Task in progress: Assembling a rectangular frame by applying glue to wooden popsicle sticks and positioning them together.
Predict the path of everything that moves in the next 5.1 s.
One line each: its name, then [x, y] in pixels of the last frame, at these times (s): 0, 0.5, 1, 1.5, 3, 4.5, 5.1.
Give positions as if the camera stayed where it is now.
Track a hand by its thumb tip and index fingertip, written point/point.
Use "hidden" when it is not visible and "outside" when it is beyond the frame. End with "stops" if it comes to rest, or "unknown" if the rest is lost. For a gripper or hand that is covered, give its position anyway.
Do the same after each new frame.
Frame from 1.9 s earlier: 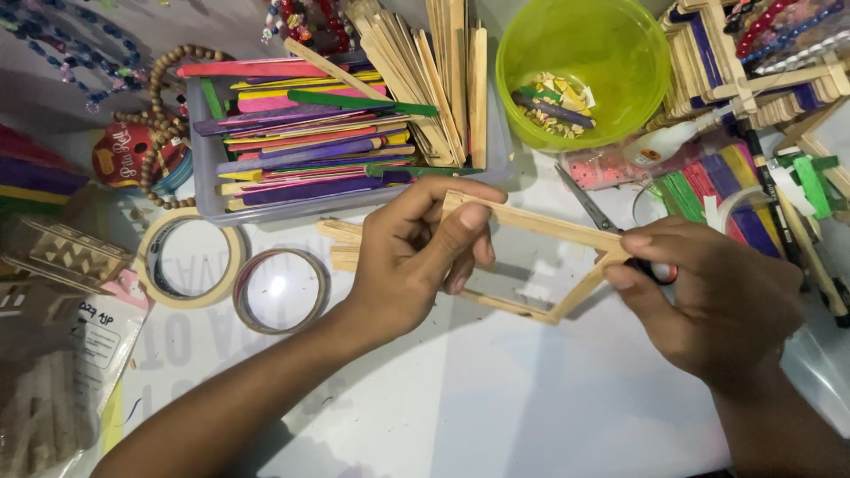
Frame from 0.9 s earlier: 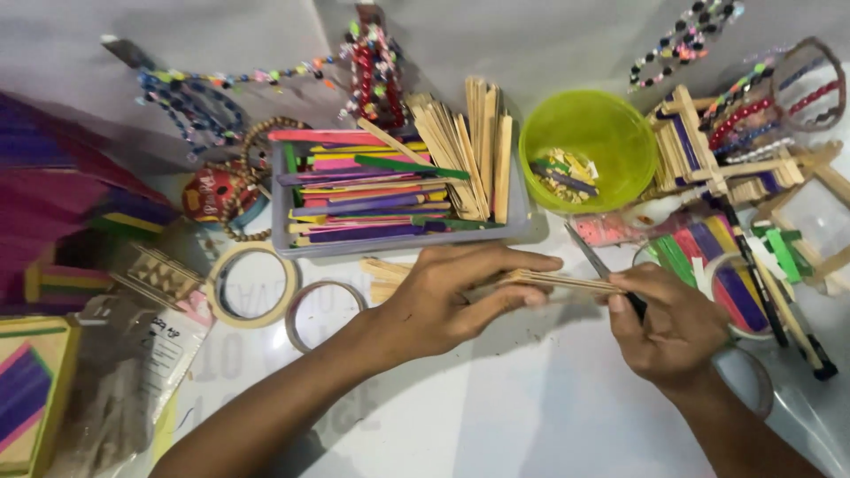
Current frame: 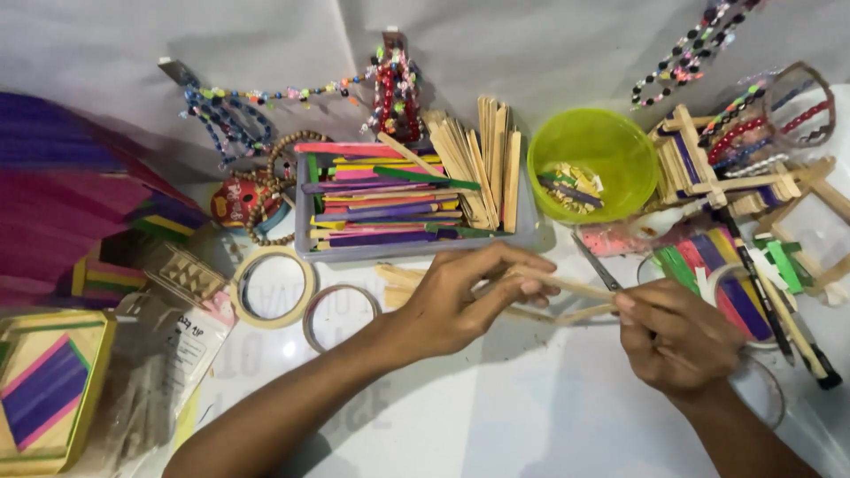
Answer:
rectangular popsicle stick frame: [547, 295] [537, 291] [535, 297] [550, 287] [530, 311] [529, 310] [520, 293]
left hand: [534, 284]/[548, 267] [491, 272]/[522, 268] [485, 274]/[503, 273] [527, 275]/[532, 260] [501, 305]/[511, 286] [514, 308]/[509, 297] [509, 310]/[514, 296]
right hand: [626, 305]/[624, 300] [608, 308]/[603, 295] [596, 297]/[592, 294] [623, 316]/[619, 309] [604, 356]/[605, 330] [597, 340]/[597, 317] [608, 352]/[606, 317]

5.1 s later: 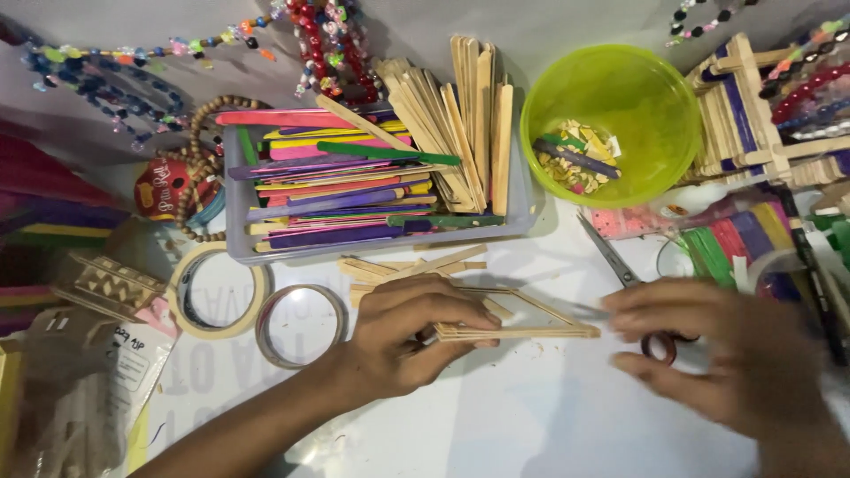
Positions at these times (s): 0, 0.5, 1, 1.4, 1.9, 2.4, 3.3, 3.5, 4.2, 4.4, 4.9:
rectangular popsicle stick frame: [502, 316] [502, 315] [504, 316] [516, 329] [526, 328] [528, 330] [503, 341] [503, 340] [492, 327] [491, 326] [484, 333]
white glue bottle with long nozzle: [691, 200] [691, 200] [702, 198] [701, 296] [664, 352] [678, 355] [751, 274] [737, 274] [711, 277] [713, 293] [697, 286]
left hand: [487, 340]/[493, 320] [483, 339]/[491, 322] [492, 341]/[493, 324] [506, 350]/[511, 334] [511, 336]/[513, 316] [479, 343]/[476, 317] [455, 348]/[459, 329] [444, 345]/[448, 324] [436, 329]/[438, 313] [441, 336]/[446, 319] [443, 337]/[449, 322]
right hand: [614, 363]/[614, 321] [690, 231]/[738, 198] [674, 198]/[739, 240] [655, 303]/[644, 307] [576, 341]/[642, 359] [585, 344]/[663, 370] [725, 279]/[710, 272] [692, 268]/[665, 269] [692, 286]/[679, 245] [694, 302]/[692, 245] [658, 307]/[676, 272]

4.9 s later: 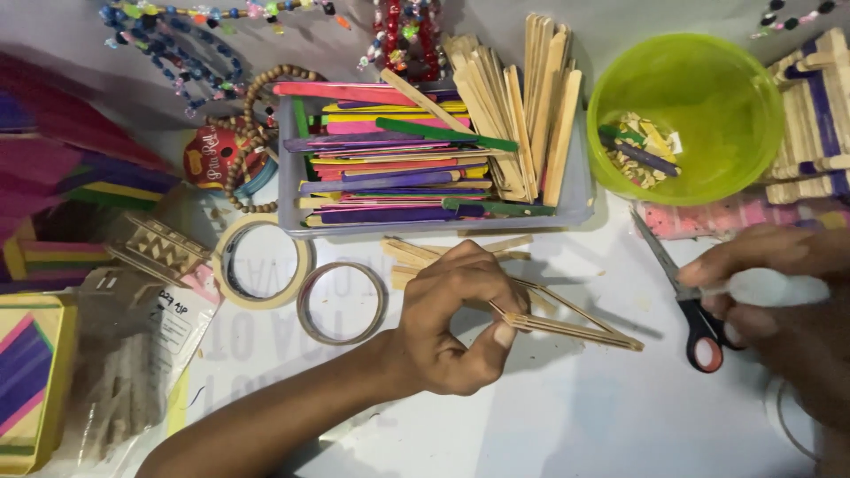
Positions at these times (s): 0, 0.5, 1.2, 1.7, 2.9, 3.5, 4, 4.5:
white glue bottle with long nozzle: [770, 288] [793, 312] [801, 277] [775, 241] [761, 268] [766, 278] [764, 290] [767, 296]
left hand: [510, 321]/[513, 307] [511, 310]/[512, 297] [498, 308]/[507, 290] [509, 307]/[517, 289] stops
right hand: [715, 308]/[739, 274] [756, 282]/[782, 285] [724, 297]/[766, 311] [736, 247]/[744, 281] [684, 281]/[745, 294] [706, 281]/[729, 315] [704, 292]/[732, 278] [701, 270]/[740, 329]

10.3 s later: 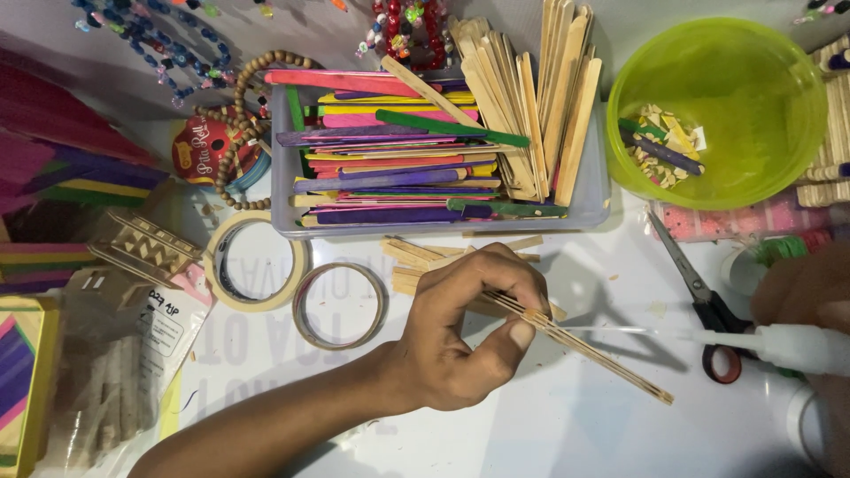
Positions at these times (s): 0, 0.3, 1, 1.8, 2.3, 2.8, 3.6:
rectangular popsicle stick frame: [566, 340] [566, 340] [568, 342] [562, 317] [566, 311] [563, 280] [575, 352]
white glue bottle with long nozzle: hidden hidden [830, 311] [646, 299] [655, 288] [724, 263] [680, 319]
left hand: [526, 322]/[534, 302] [525, 322]/[534, 302] [527, 319]/[534, 303] [518, 291]/[521, 278] [527, 279]/[529, 265] [477, 242]/[478, 239] [593, 368]/[625, 344]

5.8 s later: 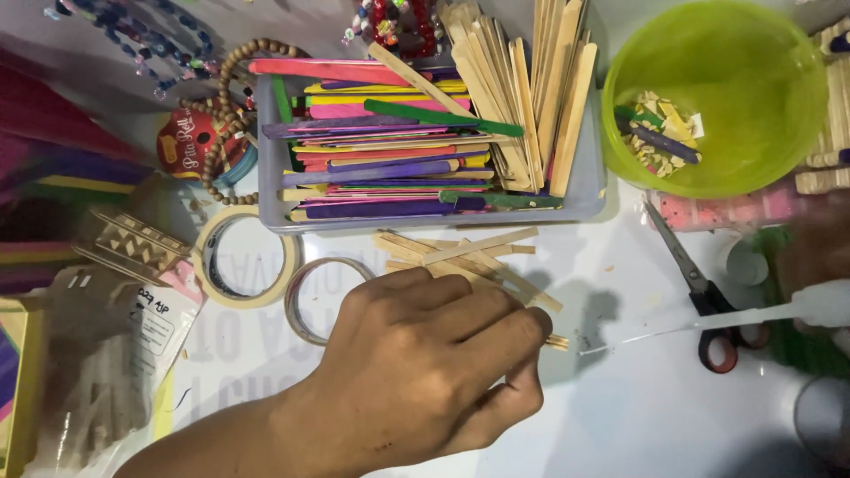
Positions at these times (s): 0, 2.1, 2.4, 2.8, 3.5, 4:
rectangular popsicle stick frame: [511, 348] [504, 363] [505, 362] [505, 364] [498, 343] [497, 326]
left hand: [520, 339]/[512, 346] [517, 346]/[524, 334] [516, 346]/[521, 334] [516, 347]/[522, 334] [514, 329]/[522, 316] [510, 341]/[493, 309]

